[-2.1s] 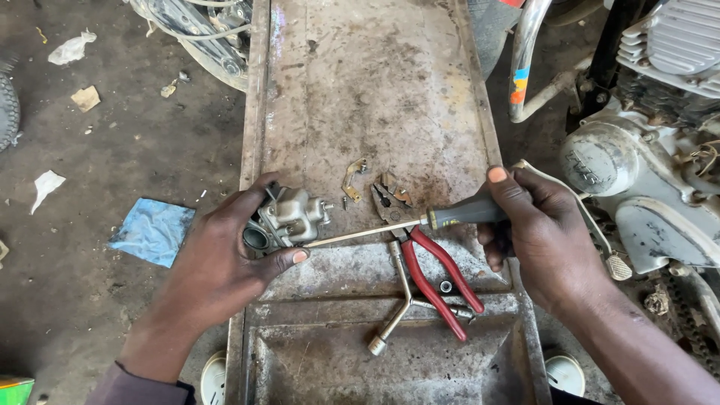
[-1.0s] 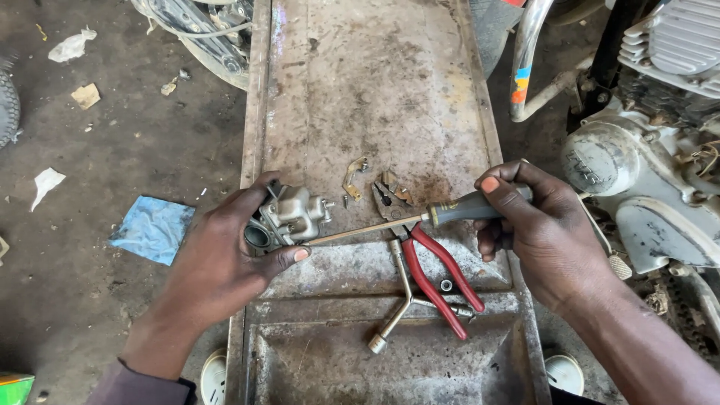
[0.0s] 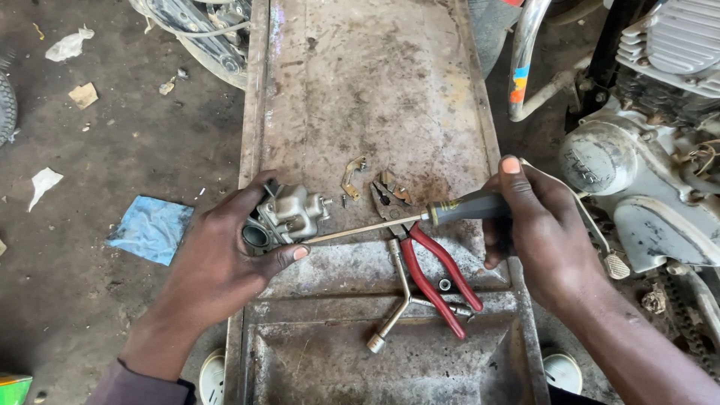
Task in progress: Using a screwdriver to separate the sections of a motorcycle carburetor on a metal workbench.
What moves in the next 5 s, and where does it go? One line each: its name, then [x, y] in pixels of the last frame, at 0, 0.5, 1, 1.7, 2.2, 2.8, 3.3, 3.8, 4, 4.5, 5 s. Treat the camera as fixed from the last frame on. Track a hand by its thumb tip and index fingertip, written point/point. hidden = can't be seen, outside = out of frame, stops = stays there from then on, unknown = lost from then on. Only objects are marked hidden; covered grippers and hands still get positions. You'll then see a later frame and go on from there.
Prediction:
right hand: [508, 159]/[484, 198] [477, 181]/[486, 189] [494, 167]/[487, 202] [488, 198]/[490, 193] [488, 187]/[491, 191] [482, 186]/[483, 185] [478, 187]/[483, 186] [478, 176]/[482, 191] [477, 185]/[483, 178] [476, 179]/[483, 187] [476, 178]/[481, 190]

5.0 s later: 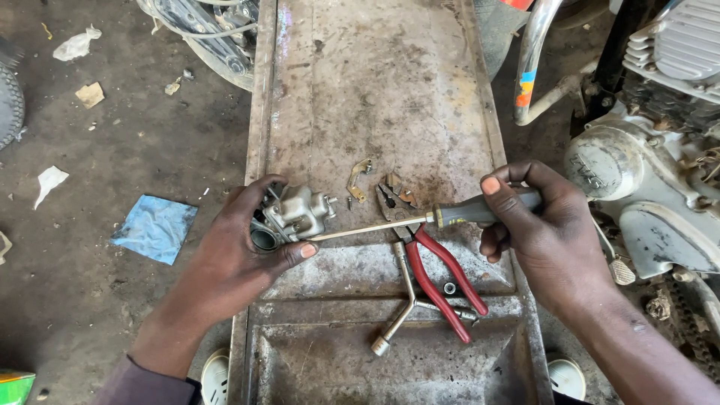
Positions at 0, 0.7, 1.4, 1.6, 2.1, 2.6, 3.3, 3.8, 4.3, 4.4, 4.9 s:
right hand: [483, 182]/[488, 194] [484, 187]/[496, 177] [484, 187]/[498, 172] [506, 166]/[489, 195] [489, 182]/[493, 190] [523, 163]/[498, 183] [491, 174]/[499, 193] [498, 169]/[503, 186] [515, 165]/[500, 189] [513, 163]/[498, 192] [502, 171]/[501, 180]

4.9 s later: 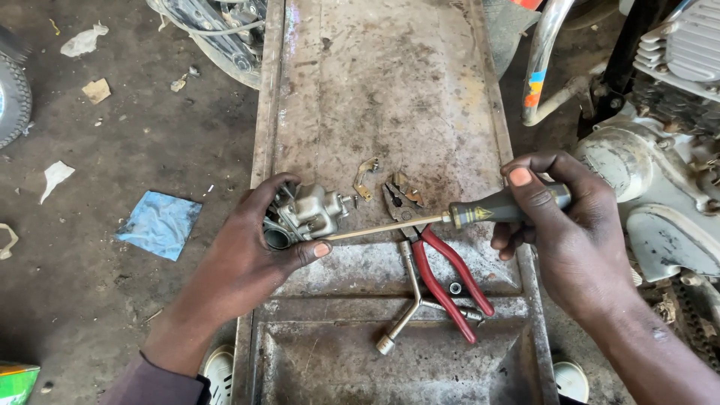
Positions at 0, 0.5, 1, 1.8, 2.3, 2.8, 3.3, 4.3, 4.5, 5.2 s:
right hand: [513, 171]/[510, 180] [526, 167]/[512, 174] [511, 190]/[516, 166] [509, 174]/[513, 183] [511, 173]/[512, 179] [511, 176]/[513, 172] [512, 172]/[509, 174] [518, 176]/[510, 169] [528, 177]/[510, 173] [511, 176]/[508, 176]

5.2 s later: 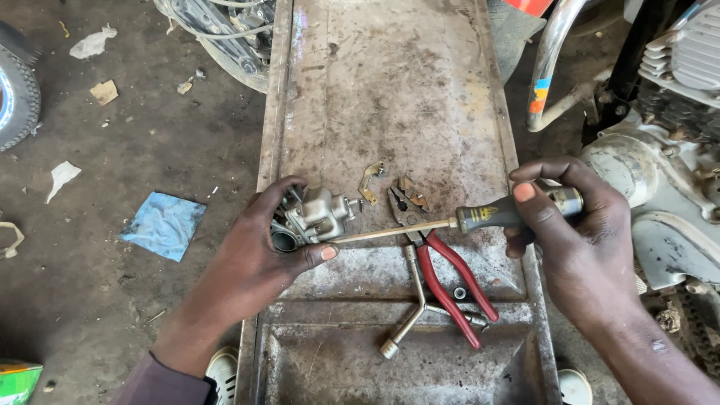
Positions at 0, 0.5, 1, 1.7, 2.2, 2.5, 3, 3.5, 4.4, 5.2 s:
right hand: [517, 182]/[514, 182] [530, 181]/[520, 176] [523, 187]/[520, 176] [524, 189]/[518, 176] [531, 171]/[520, 195] [520, 185]/[521, 179] [517, 187]/[513, 183] [521, 190]/[515, 178] [513, 181]/[517, 196] [542, 176]/[525, 180]

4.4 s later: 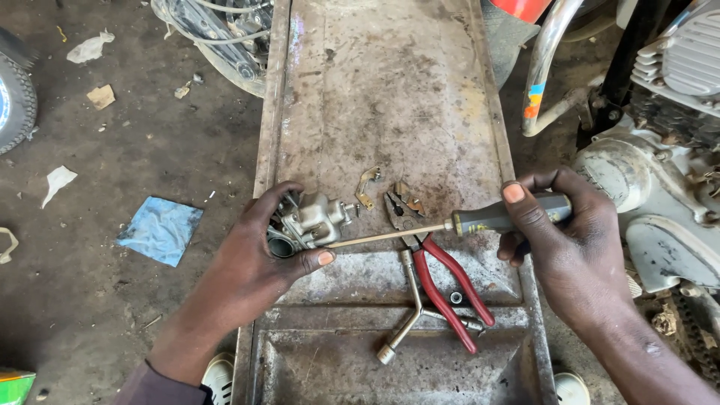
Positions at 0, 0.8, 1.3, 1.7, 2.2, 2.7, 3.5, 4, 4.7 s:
right hand: [507, 185]/[512, 200] [535, 180]/[519, 184] [525, 185]/[524, 181] [510, 189]/[517, 188] [514, 191]/[517, 186] [511, 201]/[518, 180] [519, 177]/[519, 202] [516, 184]/[515, 195] [505, 193]/[510, 189]

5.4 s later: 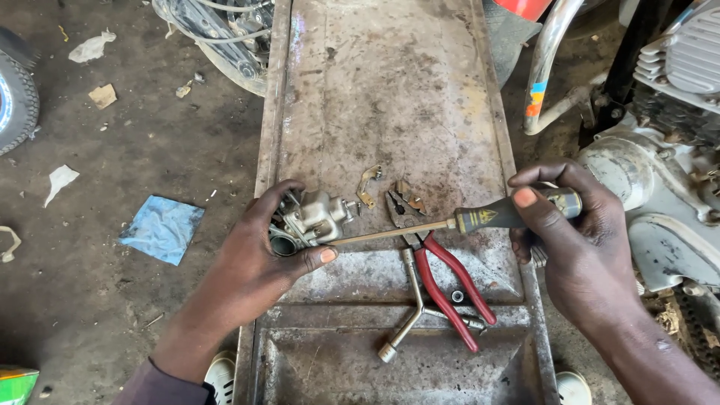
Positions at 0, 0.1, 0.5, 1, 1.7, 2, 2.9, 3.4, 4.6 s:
right hand: [515, 190]/[512, 187] [519, 177]/[520, 198] [510, 183]/[515, 185] [527, 182]/[518, 182] [516, 191]/[512, 181] [519, 176]/[517, 201] [537, 172]/[516, 197] [519, 180]/[520, 187] [506, 187]/[514, 202]

